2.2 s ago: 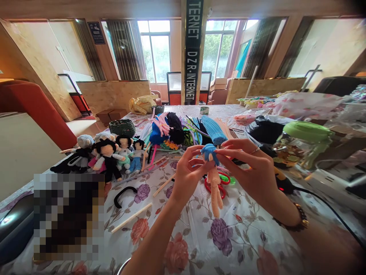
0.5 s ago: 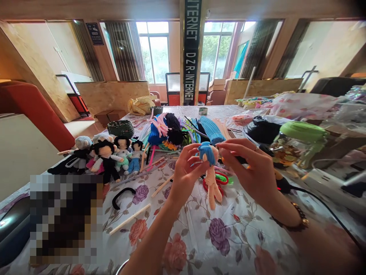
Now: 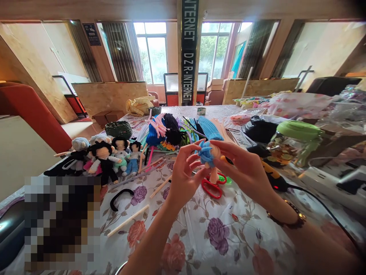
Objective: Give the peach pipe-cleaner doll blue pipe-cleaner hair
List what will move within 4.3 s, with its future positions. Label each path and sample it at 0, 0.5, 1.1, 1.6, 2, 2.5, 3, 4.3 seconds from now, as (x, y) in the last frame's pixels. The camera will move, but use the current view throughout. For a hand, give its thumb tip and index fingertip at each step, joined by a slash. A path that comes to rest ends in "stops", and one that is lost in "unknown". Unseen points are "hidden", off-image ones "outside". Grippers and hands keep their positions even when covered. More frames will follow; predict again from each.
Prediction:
peach pipe-cleaner doll with blue hair: (211, 162) (212, 162) (211, 162) (214, 163) (213, 163) (213, 164) (216, 172) (212, 178)
left hand: (216, 170)/(201, 151) (219, 171)/(200, 155) (218, 170)/(201, 158) (218, 170)/(201, 155) (218, 171)/(205, 158) (218, 174)/(205, 165) (221, 172)/(207, 155) (213, 161)/(206, 152)
right hand: (214, 161)/(209, 144) (213, 163)/(208, 145) (213, 163)/(207, 146) (216, 159)/(206, 145) (214, 159)/(207, 145) (213, 159)/(209, 147) (215, 152)/(209, 149) (215, 157)/(210, 149)

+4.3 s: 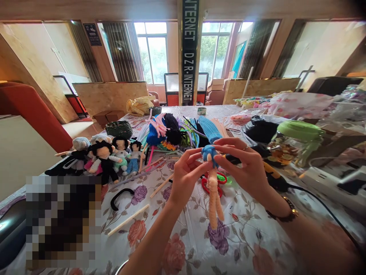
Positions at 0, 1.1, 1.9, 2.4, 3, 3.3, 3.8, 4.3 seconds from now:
peach pipe-cleaner doll with blue hair: (212, 177) (209, 179) (207, 177) (206, 177) (201, 173) (201, 172) (204, 173) (205, 177)
left hand: (213, 161)/(206, 151) (211, 163)/(203, 154) (207, 159)/(202, 151) (207, 160)/(203, 152) (202, 160)/(203, 150) (201, 166)/(204, 151) (202, 172)/(211, 156) (207, 174)/(214, 158)
right hand: (215, 157)/(210, 149) (211, 160)/(206, 157) (221, 156)/(206, 149) (222, 153)/(207, 149) (229, 147)/(216, 153) (223, 149)/(220, 150) (219, 160)/(213, 161) (215, 160)/(214, 162)

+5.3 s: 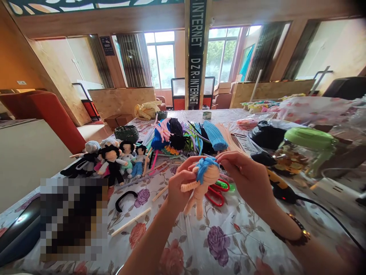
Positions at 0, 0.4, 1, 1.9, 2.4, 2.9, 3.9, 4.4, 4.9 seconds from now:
peach pipe-cleaner doll with blue hair: (203, 182) (204, 178) (206, 171) (191, 168) (188, 161) (186, 162) (191, 155) stops
red-handled scissors: (215, 192) (215, 192) (215, 192) (215, 192) (214, 190) (218, 165) (221, 178) stops
left hand: (196, 174)/(207, 160) (197, 178)/(208, 160) (200, 182)/(208, 162) (186, 164)/(187, 149) (174, 152)/(169, 143) (176, 151)/(171, 144) (193, 161)/(191, 149) (194, 162)/(194, 150) (193, 162)/(196, 151)
right hand: (221, 160)/(218, 165) (225, 163)/(222, 163) (222, 170)/(217, 172) (220, 162)/(225, 175) (212, 188)/(214, 185) (218, 163)/(218, 164) (208, 182)/(220, 179) (211, 181)/(221, 177) (211, 180)/(224, 178)

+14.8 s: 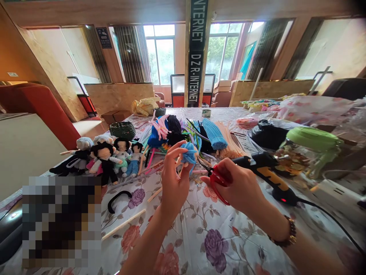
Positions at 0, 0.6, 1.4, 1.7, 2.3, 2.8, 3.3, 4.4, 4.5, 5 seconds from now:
peach pipe-cleaner doll with blue hair: (188, 155) (187, 156) (185, 172) (190, 171) (210, 184) (216, 185) (172, 152) (174, 150) (174, 150) (171, 146)
red-handled scissors: (217, 177) (218, 175) (220, 206) (220, 207) (221, 210) stops
single light blue pipe cleaner: hidden hidden (196, 145) (196, 145) (196, 145) (196, 145) (196, 145) (185, 154) (185, 154) (184, 147)
left hand: (193, 162)/(188, 152) (191, 162)/(185, 147) (170, 153)/(171, 151) (178, 156)/(177, 151) (202, 165)/(200, 157) (210, 168)/(207, 161) (157, 142)/(154, 139) (162, 153)/(158, 147) (162, 153)/(158, 147) (160, 149)/(159, 148)
right hand: (203, 176)/(220, 177) (204, 172)/(220, 174) (211, 203)/(218, 198) (219, 206)/(220, 206) (214, 166)/(212, 165) (216, 163)/(216, 169) (216, 161)/(222, 175) (201, 181)/(179, 181) (200, 181)/(179, 181) (191, 164)/(190, 167)

